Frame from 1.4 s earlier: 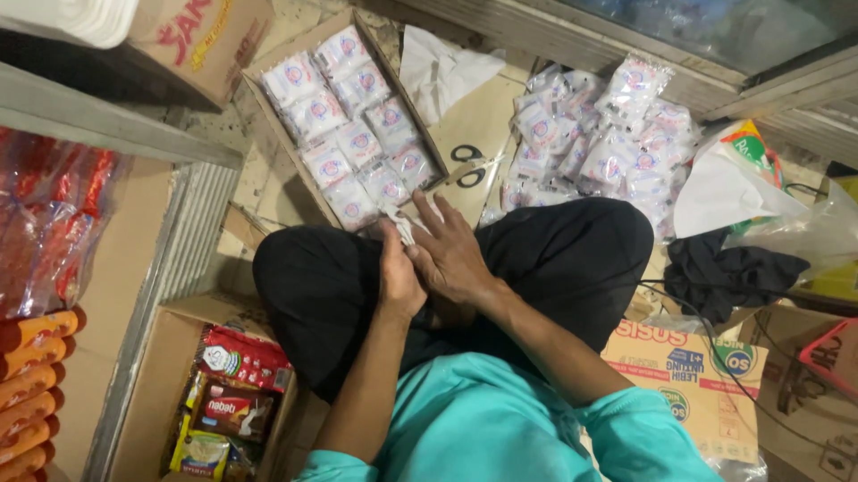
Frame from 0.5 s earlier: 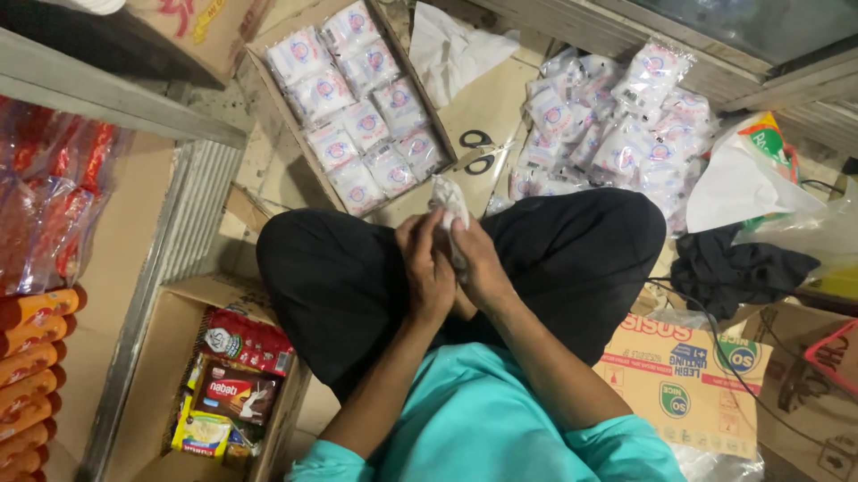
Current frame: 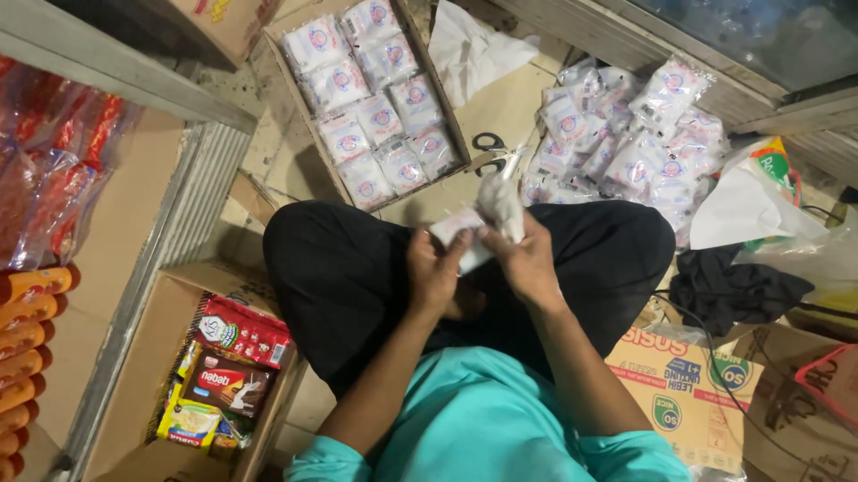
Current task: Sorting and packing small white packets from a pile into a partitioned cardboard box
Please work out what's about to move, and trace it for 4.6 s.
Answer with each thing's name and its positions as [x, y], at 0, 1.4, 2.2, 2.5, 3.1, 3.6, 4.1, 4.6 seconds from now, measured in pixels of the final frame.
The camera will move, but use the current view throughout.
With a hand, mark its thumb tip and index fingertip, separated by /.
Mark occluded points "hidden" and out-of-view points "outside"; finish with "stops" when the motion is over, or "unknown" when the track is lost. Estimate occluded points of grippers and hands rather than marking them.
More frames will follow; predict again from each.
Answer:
crumpled white wiping cloth: [501, 201] [487, 146] [461, 223] [480, 229] [507, 170] [606, 131] [601, 133] [580, 142]
small white packet with round logo: [461, 238] [442, 203] [437, 233] [472, 261] [450, 194] [418, 155] [427, 149] [426, 141]
left hand: [473, 232]/[457, 229] [442, 210]/[435, 194] [459, 236]/[418, 190] [472, 258]/[471, 231] [444, 181]/[437, 182] [419, 147]/[392, 140] [446, 166]/[427, 151] [449, 161]/[443, 151]
right hand: [474, 233]/[484, 216] [492, 174]/[490, 142] [500, 199]/[460, 203] [472, 233]/[469, 221] [492, 177]/[501, 162] [594, 134]/[604, 128] [593, 135]/[597, 132] [569, 160]/[587, 137]

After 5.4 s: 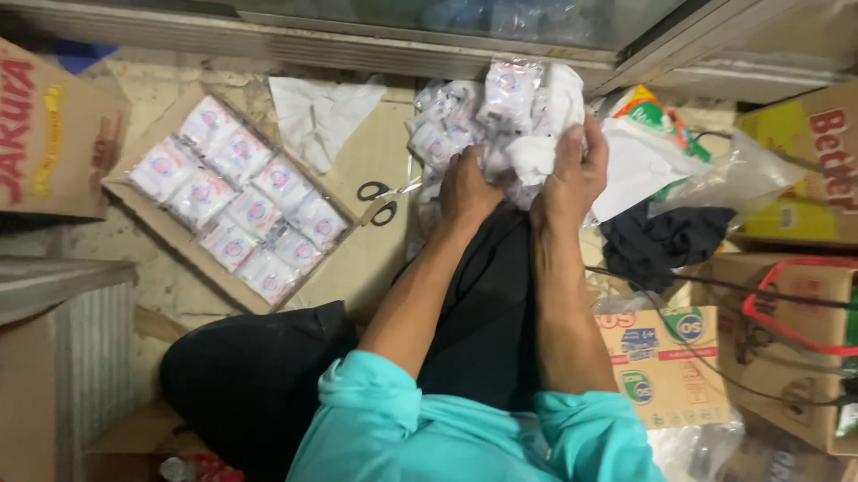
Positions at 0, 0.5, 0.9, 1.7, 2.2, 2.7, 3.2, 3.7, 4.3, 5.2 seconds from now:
crumpled white wiping cloth: [547, 134] [517, 130] [389, 218] hidden hidden [355, 247] [350, 273] [302, 313] [319, 272] [367, 318]
small white packet with round logo: hidden [470, 185] [364, 230] [313, 303] [333, 318] [354, 333] [323, 318] [296, 331] [332, 334] [325, 331]
left hand: [508, 175]/[482, 159] [471, 189]/[456, 181] [383, 232]/[385, 223] [298, 292]/[310, 283] [303, 299]/[326, 299] [339, 314]/[352, 324] [299, 316]/[311, 305] [306, 320]/[293, 295] [333, 332]/[328, 308] [339, 320]/[330, 318]
right hand: [581, 125]/[593, 115] [538, 145]/[552, 122] [390, 242]/[392, 220] [346, 335]/[324, 320] [297, 355]/[287, 312] [340, 258]/[347, 266] [359, 270]/[351, 268] [315, 346]/[301, 309] [326, 282]/[319, 265] [349, 332]/[356, 316]

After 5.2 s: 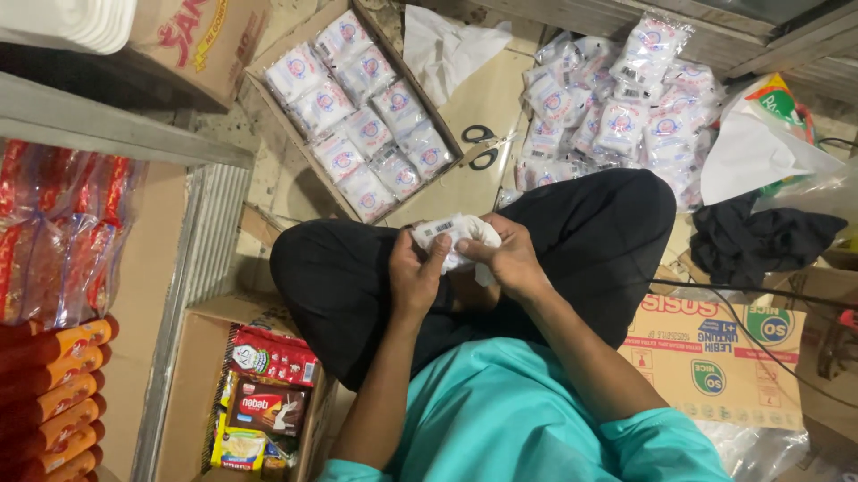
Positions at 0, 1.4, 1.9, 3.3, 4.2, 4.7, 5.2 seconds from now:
crumpled white wiping cloth: [476, 238] [572, 96] [542, 132] [684, 129] [485, 171] [467, 159] [432, 178]
small white packet with round logo: [441, 238] [364, 132] [364, 140] stops
small white packet with round logo: hidden hidden hidden [607, 131] [465, 205] [468, 194] [441, 187]
left hand: [452, 234]/[439, 232] [380, 150]/[361, 126] [446, 175]/[442, 151] [615, 142]/[592, 126] [451, 194]/[462, 209] [453, 178]/[472, 196] [436, 176]/[463, 182]
right hand: [456, 248]/[465, 235] [557, 103]/[569, 96] [533, 146]/[536, 124] [683, 118]/[686, 122] [483, 185]/[487, 166] [476, 169]/[472, 172] [439, 209]/[429, 177]

